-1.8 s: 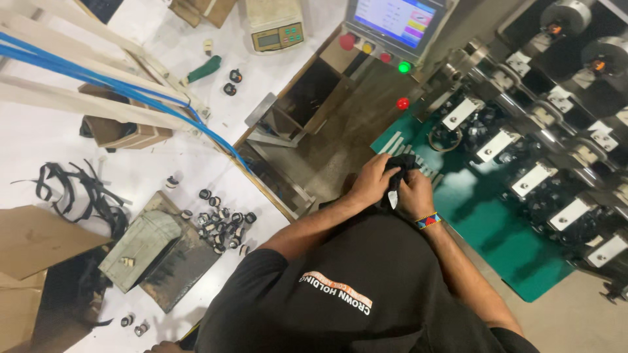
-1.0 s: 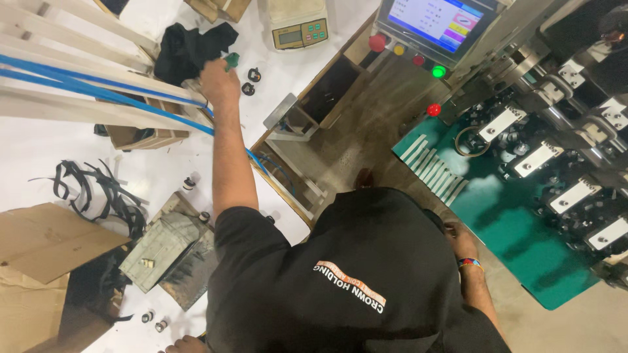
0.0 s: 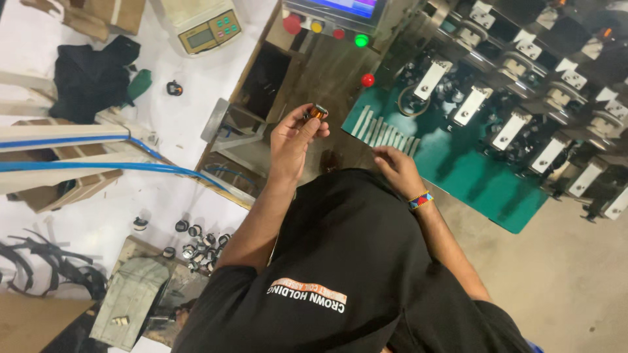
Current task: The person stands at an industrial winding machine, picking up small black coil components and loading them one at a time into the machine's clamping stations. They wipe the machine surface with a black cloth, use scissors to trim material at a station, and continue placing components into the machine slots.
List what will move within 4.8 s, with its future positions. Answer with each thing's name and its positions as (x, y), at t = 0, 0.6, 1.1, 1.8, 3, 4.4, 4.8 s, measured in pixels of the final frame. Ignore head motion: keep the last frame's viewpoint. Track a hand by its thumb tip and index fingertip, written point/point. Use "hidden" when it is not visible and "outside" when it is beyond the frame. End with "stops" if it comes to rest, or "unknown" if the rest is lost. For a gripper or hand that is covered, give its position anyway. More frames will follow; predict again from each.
small black bobbin with copper coil: (317, 113) (352, 133) (345, 130) (164, 105) (172, 98) stops
rotating six-station clamp shaft with red-knob handle: (525, 98) (525, 98) (525, 98) (525, 98) (525, 98) outside (627, 120)
left hand: (314, 121)/(315, 106) (350, 142)/(349, 124) (342, 137)/(341, 121) (172, 90)/(143, 89) (385, 160)/(377, 158) (387, 30)/(377, 51) (387, 38)/(387, 61)
right hand: (376, 159)/(374, 149) (367, 144)/(363, 138) (369, 152)/(363, 148) (394, 190)/(397, 185) (465, 208)/(456, 215) outside outside

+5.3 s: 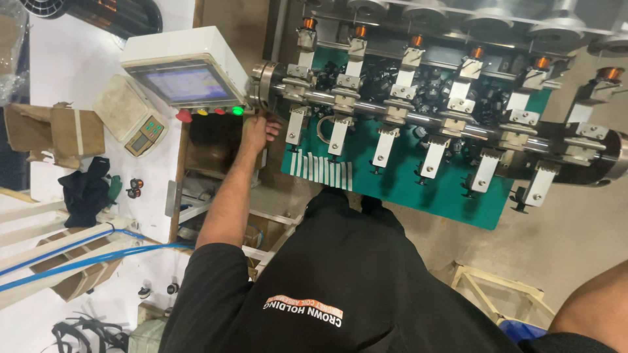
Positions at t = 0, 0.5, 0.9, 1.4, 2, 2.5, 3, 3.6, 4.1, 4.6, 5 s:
thin roll of masking tape: (331, 129) (331, 129) (331, 129) (331, 129) (331, 129) (329, 130) (368, 183) (433, 232) (437, 228) (424, 235) (420, 226)
left hand: (266, 99)/(282, 113) (265, 99)/(286, 110) (228, 100)/(258, 99) (305, 156)/(313, 161) (308, 211)/(303, 210) (299, 183)/(299, 178) (366, 175)/(366, 171) (452, 200)/(446, 194) (468, 194)/(468, 182) (433, 226)/(431, 214) (448, 198)/(451, 181)

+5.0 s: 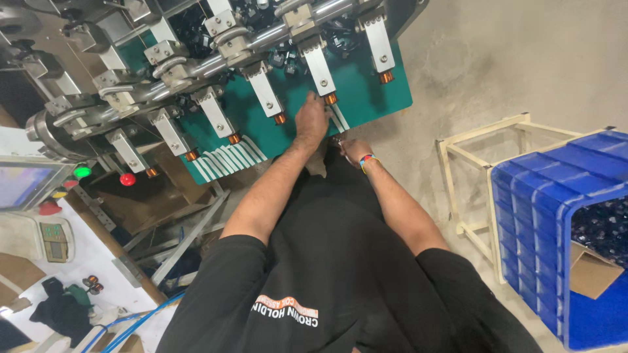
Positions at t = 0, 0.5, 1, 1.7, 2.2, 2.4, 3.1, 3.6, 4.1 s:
thin roll of masking tape: (342, 147) (343, 153) (332, 161) (325, 164) (320, 154) (318, 167) (315, 166) (309, 155) (310, 160)
left hand: (337, 107)/(328, 88) (332, 108)/(325, 101) (338, 146)/(327, 133) (330, 148)/(323, 141) (320, 115)/(302, 93) (325, 152)/(315, 143) (319, 147)/(308, 141) (306, 125)/(289, 98) (297, 107)/(288, 95)
right hand: (334, 126)/(331, 140) (332, 133)/(323, 147) (309, 154)/(312, 150) (304, 159)/(304, 156) (304, 144)/(306, 155) (297, 160)/(299, 159) (296, 162)/(300, 163) (289, 141)/(295, 145) (297, 138)/(295, 156)

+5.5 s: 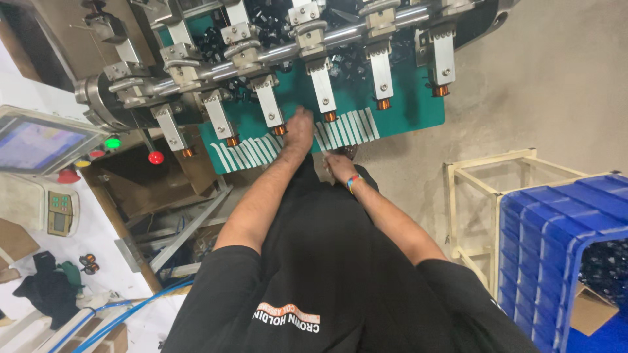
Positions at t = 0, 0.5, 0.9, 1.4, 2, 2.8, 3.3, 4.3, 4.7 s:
thin roll of masking tape: (329, 164) (324, 174) (317, 166) (316, 172) (314, 176) (308, 173) (299, 175) (228, 101) (231, 101)
left hand: (315, 115)/(314, 106) (314, 138)/(309, 135) (313, 141)/(299, 114) (308, 122)/(306, 117) (304, 128)/(298, 123) (301, 132)/(299, 121) (295, 148)/(291, 140) (271, 185)/(268, 182) (292, 171)/(289, 170)
right hand: (316, 145)/(313, 161) (309, 158)/(303, 170) (301, 152)/(303, 159) (307, 150)/(304, 167) (305, 154)/(299, 167) (299, 153)/(296, 167) (291, 166)/(287, 174) (257, 116)/(240, 100) (373, 53)/(387, 31)

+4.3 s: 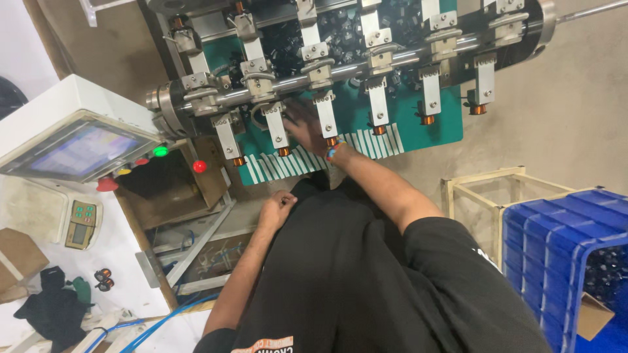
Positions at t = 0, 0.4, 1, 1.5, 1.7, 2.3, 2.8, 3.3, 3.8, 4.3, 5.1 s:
black-handled scissors: hidden hidden (433, 98) (534, 149) (618, 63) outside outside outside (502, 10) (470, 30) (414, 27)
left hand: (299, 197)/(295, 194) (320, 183)/(316, 182) (362, 170)/(359, 169) (432, 125)/(432, 126) (486, 46)/(480, 45) outside outside/(469, 4) outside outside (421, 1)/(406, 14) (360, 1)/(343, 16)
right hand: (295, 129)/(281, 114) (402, 77)/(416, 58) (410, 68)/(412, 50) (552, 156)/(535, 134) outside (590, 11)/outside (589, 8)/outside outside (528, 26)/outside (501, 35)/(496, 7) (439, 52)/(435, 6)

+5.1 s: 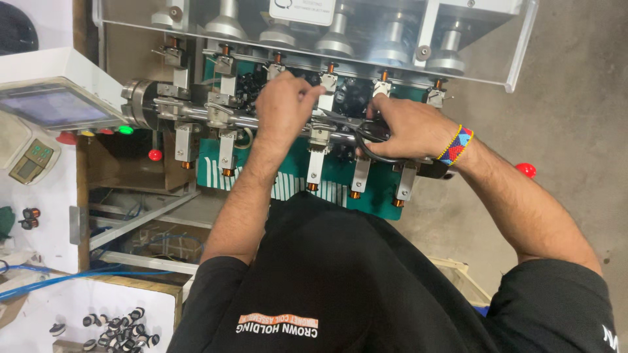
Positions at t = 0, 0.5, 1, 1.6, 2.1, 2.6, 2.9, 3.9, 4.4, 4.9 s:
black-handled scissors: (353, 126) (354, 131) (376, 149) (312, 126) (344, 149) (254, 108) (249, 111) (228, 115) (198, 101) (256, 195)
left hand: (323, 89)/(310, 94) (326, 99)/(316, 103) (329, 90)/(316, 96) (280, 89)/(272, 91) (304, 90)/(296, 93) (221, 69)/(212, 74) (233, 80)/(227, 83) (155, 52)/(150, 59) (173, 61)/(166, 65) (161, 72)/(157, 67)
right hand: (362, 154)/(377, 117) (371, 146)/(375, 120) (387, 177)/(395, 141) (321, 146)/(333, 116) (350, 172)/(363, 142) (263, 136)/(280, 100) (259, 136)/(271, 100) (247, 142)/(253, 101) (216, 118)/(218, 88) (265, 209)/(264, 188)

